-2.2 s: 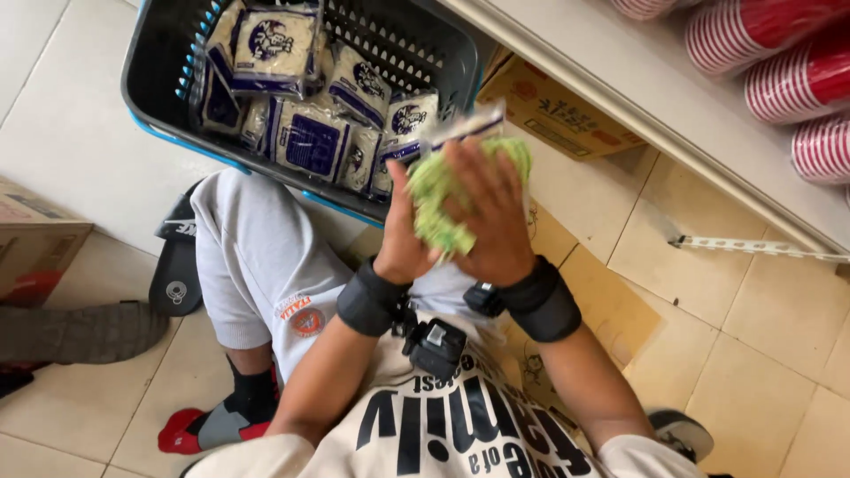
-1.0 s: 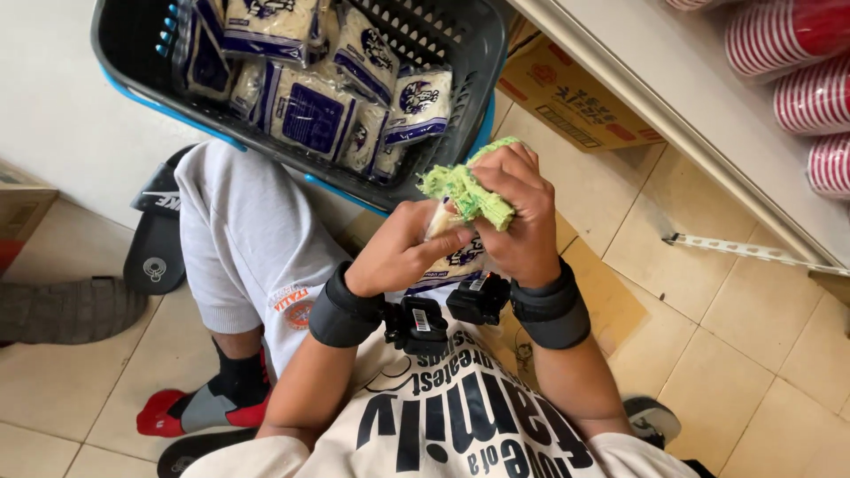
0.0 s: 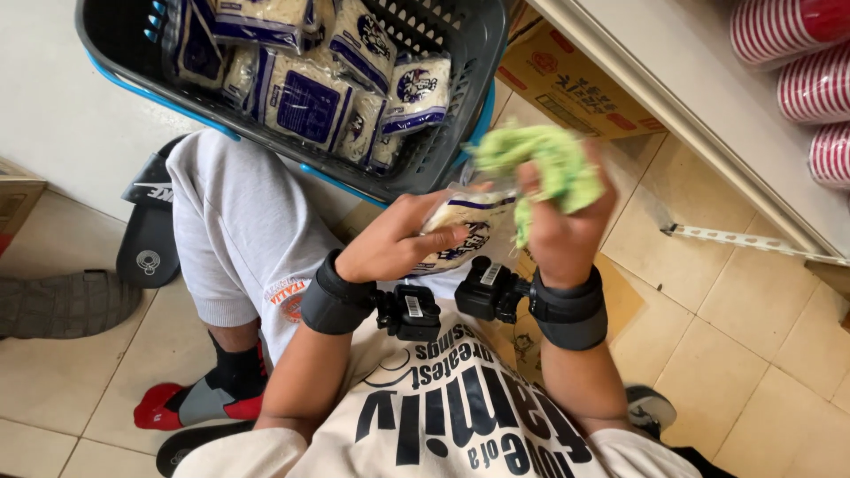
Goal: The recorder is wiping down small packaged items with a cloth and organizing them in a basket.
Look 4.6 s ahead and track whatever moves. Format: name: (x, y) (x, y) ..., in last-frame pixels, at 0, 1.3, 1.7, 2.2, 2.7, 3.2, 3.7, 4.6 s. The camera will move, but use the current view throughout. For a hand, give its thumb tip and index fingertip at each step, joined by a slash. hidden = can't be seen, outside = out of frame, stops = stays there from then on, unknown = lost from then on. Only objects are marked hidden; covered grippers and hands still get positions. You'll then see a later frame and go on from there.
green cloth: (542, 166) (482, 180) (511, 213) outside outside outside outside outside
purple and white noodle packet: (465, 232) (428, 203) (458, 192) outside hidden hidden hidden hidden
purple and white noodle packet: (262, 13) (262, 13) (262, 13) (262, 13) (262, 13) (262, 13) outside (361, 36)
left hand: (464, 232)/(481, 195) (423, 183)/(453, 143) (383, 188)/(431, 164) (390, 182)/(378, 145) (410, 171)/(396, 154) (407, 152)/(385, 143) (402, 155)/(376, 145) (336, 166)/(305, 118)
right hand: (525, 167)/(526, 147) (443, 243)/(443, 204) (499, 229)/(522, 215) unknown

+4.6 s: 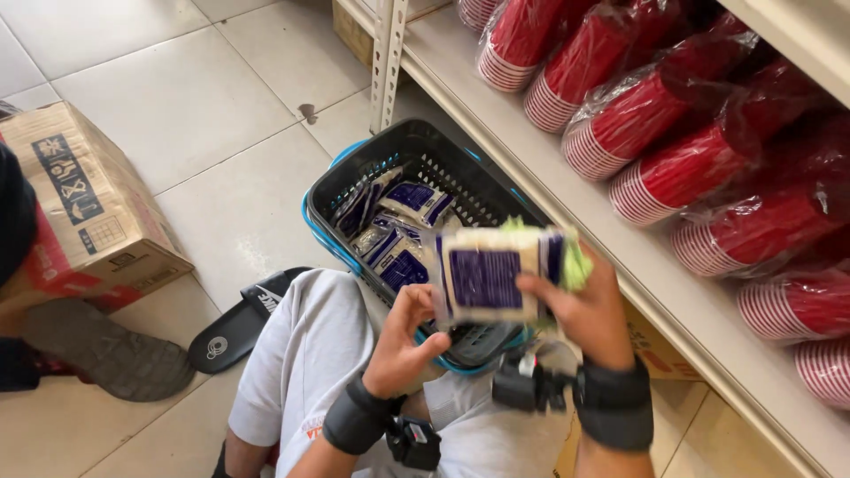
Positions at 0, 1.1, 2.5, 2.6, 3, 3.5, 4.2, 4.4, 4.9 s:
green cloth: (568, 262) (593, 392) (603, 354) (606, 354) (604, 362) (670, 389) (525, 355) (568, 317) (638, 381)
purple and white noodle packet: (494, 276) (473, 305) (513, 311) (513, 311) (498, 319) (503, 296) (549, 324) (497, 332) (510, 337)
left hand: (449, 341)/(438, 306) (498, 364)/(509, 331) (506, 319)/(502, 285) (506, 318)/(500, 287) (488, 320)/(486, 301) (468, 283)/(460, 292) (453, 320)/(516, 307) (452, 327)/(511, 318) (447, 310)/(502, 299)
right hand: (512, 280)/(518, 246) (626, 410)/(612, 386) (635, 368)/(617, 355) (635, 367)/(616, 354) (633, 373)/(620, 361) (699, 416)/(699, 383) (472, 382)/(475, 354) (497, 346)/(520, 313) (621, 392)/(622, 356)

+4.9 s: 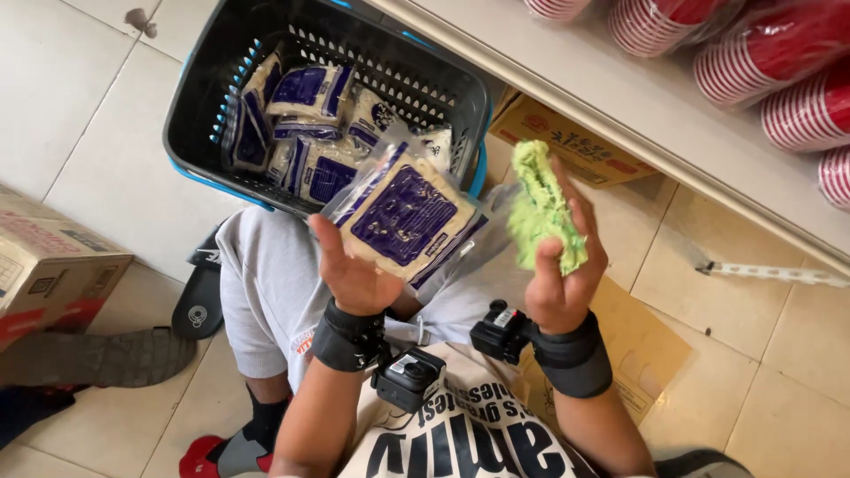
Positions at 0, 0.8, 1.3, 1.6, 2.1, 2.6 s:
green cloth: (542, 210) (471, 225) (461, 251) (435, 295) (432, 210) (497, 255)
purple and white noodle packet: (402, 215) (403, 179) (390, 191) (378, 186) (413, 209) (451, 233)
left hand: (314, 219)/(378, 175) (306, 196)/(384, 137) (313, 197)/(383, 151) (293, 202)/(359, 149) (333, 230)/(415, 178) (330, 227)/(461, 194)
right hand: (523, 232)/(522, 186) (456, 307)/(464, 264) (456, 310)/(449, 279) (455, 313)/(456, 290) (384, 293)/(380, 247) (501, 267)/(502, 244)

